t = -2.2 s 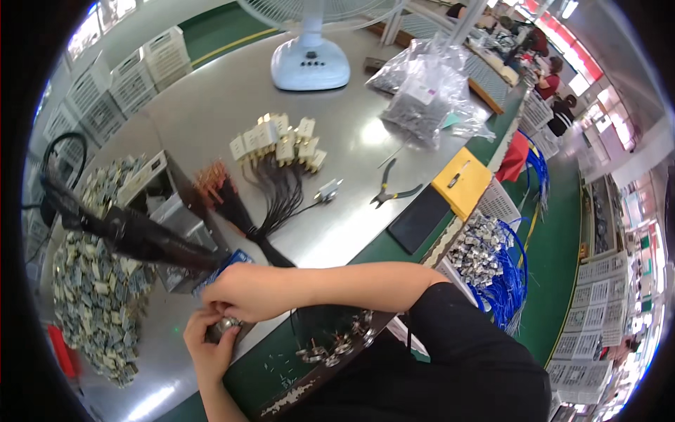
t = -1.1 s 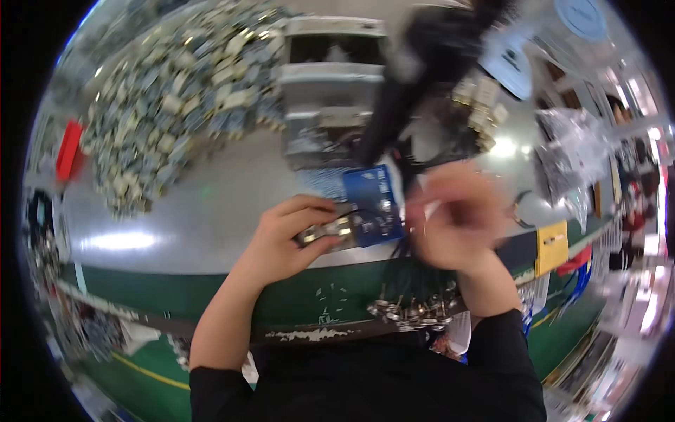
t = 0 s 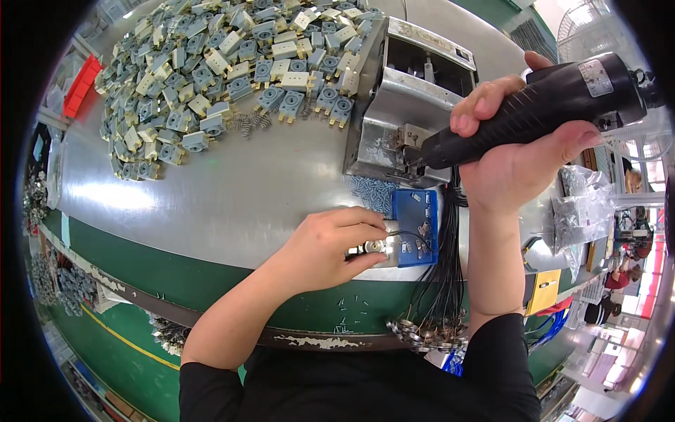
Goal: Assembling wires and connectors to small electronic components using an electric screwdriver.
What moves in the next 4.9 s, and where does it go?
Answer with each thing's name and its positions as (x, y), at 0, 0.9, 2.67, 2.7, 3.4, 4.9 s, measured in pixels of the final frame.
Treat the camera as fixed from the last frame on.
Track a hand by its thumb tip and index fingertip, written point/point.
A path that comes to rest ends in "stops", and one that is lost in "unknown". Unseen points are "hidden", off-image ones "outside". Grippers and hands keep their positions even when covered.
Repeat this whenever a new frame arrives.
black electric screwdriver: (538, 109) (521, 201) (546, 118) (546, 116) (535, 104) (499, 194)
right hand: (613, 161)/(520, 52) (600, 269)/(500, 105) (620, 157)/(544, 55) (617, 152)/(542, 55) (604, 140)/(512, 52) (561, 294)/(447, 101)

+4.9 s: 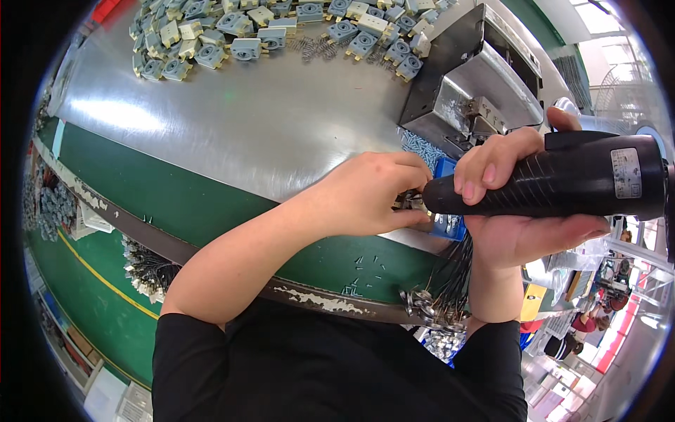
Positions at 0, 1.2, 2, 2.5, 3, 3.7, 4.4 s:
black electric screwdriver: (554, 181) (545, 219) (562, 140) stops
metal-capped switch assembly with black wire: (411, 200) (410, 200) (407, 223) (397, 223) (418, 303) (415, 304) hidden
left hand: (421, 220)/(416, 194) (419, 219)/(416, 196) (410, 229)/(418, 215) (418, 244)/(437, 195) (417, 315)/(429, 296) (399, 312)/(418, 292) (434, 287)/(457, 219)
right hand: (614, 260)/(550, 86) (567, 316)/(536, 157) (584, 230)/(608, 183) (427, 244)/(430, 230) (560, 130)/(577, 134) (481, 210)/(481, 213) (491, 223)/(479, 218)

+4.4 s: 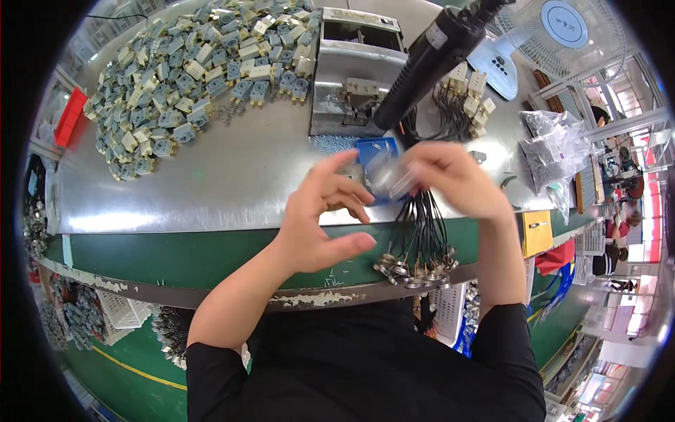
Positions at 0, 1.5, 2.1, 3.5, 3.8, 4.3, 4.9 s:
round metal cap with black wire: (386, 174) (337, 192) (347, 209) (317, 203) (310, 179) (312, 168) (334, 175)
left hand: (377, 243)/(367, 180) (335, 193)/(345, 188) (345, 213)/(361, 203) (288, 190)/(306, 182) (283, 162)/(295, 160) (316, 168)/(314, 159) (323, 178)/(326, 163)
right hand: (408, 169)/(401, 172) (364, 196)/(362, 186) (369, 211)/(369, 201) (351, 194)/(333, 177) (349, 201)/(329, 175) (355, 190)/(328, 166) (364, 189)/(342, 165)

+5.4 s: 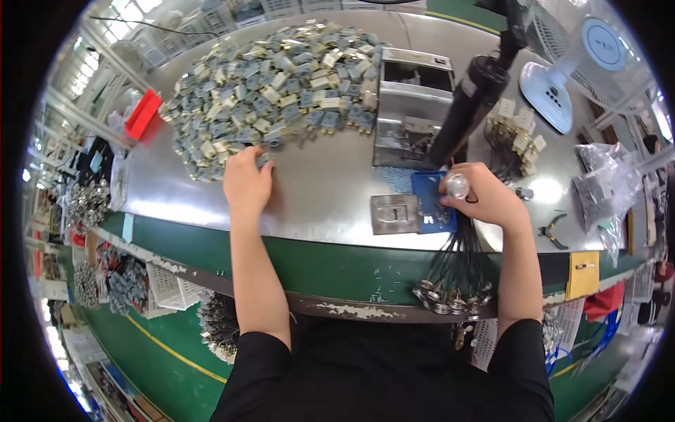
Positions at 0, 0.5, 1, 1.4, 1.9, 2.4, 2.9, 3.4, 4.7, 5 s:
round metal cap with black wire: (457, 187) (439, 209) (459, 184) (461, 194) (463, 191) (465, 196) (439, 200) (442, 197) (409, 191) (396, 204)
grey switch block with brass terminals: (262, 161) (335, 163) (353, 171) (382, 200) (398, 214) stops
left hand: (269, 165)/(257, 151) (321, 150)/(342, 144) (344, 167)/(362, 146) (385, 217)/(386, 181) (405, 223)/(402, 207) (359, 157)/(360, 143) (347, 136)/(346, 130) (369, 187)/(383, 180) (398, 226)/(398, 197) (396, 214)/(399, 186)
right hand: (451, 204)/(451, 192) (438, 217)/(436, 211) (445, 193)/(452, 188) (459, 200)/(461, 188) (459, 199)/(459, 184) (463, 205)/(453, 199) (452, 210)/(451, 206) (466, 219)/(452, 213) (432, 194)/(424, 195) (417, 203)/(412, 200)

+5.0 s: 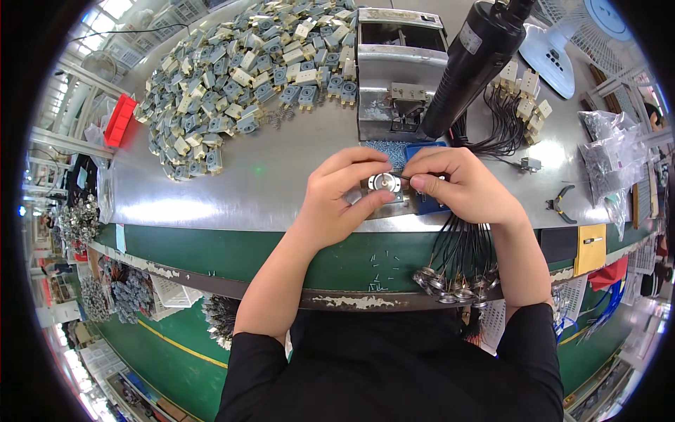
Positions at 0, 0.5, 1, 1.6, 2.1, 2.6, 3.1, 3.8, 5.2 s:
black electric screwdriver: (470, 66) (470, 66) (470, 66) (470, 66) (470, 66) (470, 66) (470, 66) (470, 72) (426, 24)
round metal cap with black wire: (386, 185) (393, 193) (391, 195) (390, 197) (388, 194) (391, 194) (391, 194) (394, 196) (393, 199)
left hand: (387, 196)/(388, 164) (393, 201)/(388, 181) (396, 207)/(396, 183) (395, 210)/(397, 187) (396, 208)/(395, 187) (396, 206)/(391, 186) (396, 206)/(391, 186) (397, 206)/(400, 188) (397, 210)/(402, 190)
right hand: (411, 183)/(404, 179) (415, 184)/(413, 178) (413, 188)/(409, 183) (419, 185)/(412, 180) (420, 181)/(409, 173) (415, 182)/(408, 171) (411, 185)/(398, 170) (537, 70)/(466, 39) (489, 24)/(426, 3)

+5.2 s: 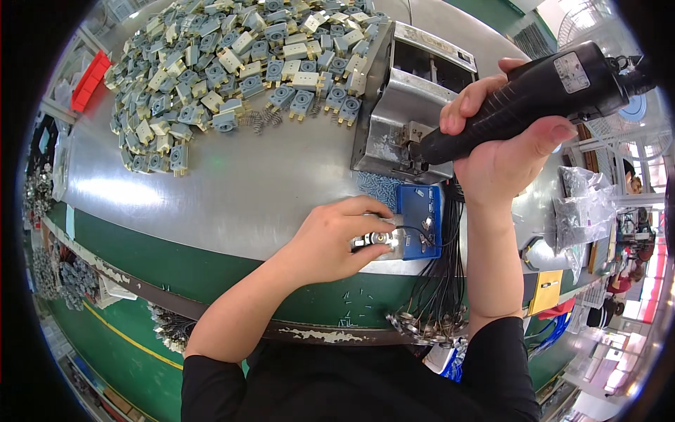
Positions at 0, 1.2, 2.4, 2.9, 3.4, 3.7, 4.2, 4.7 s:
black electric screwdriver: (522, 103) (490, 221) (541, 128) (516, 99) (525, 100) (519, 100) (515, 133) (461, 198)
right hand: (585, 145)/(491, 51) (557, 295)/(469, 130) (608, 178)/(530, 59) (585, 121)/(496, 44) (594, 131)/(506, 42) (583, 126)/(499, 47) (604, 162)/(481, 60) (539, 254)/(428, 98)

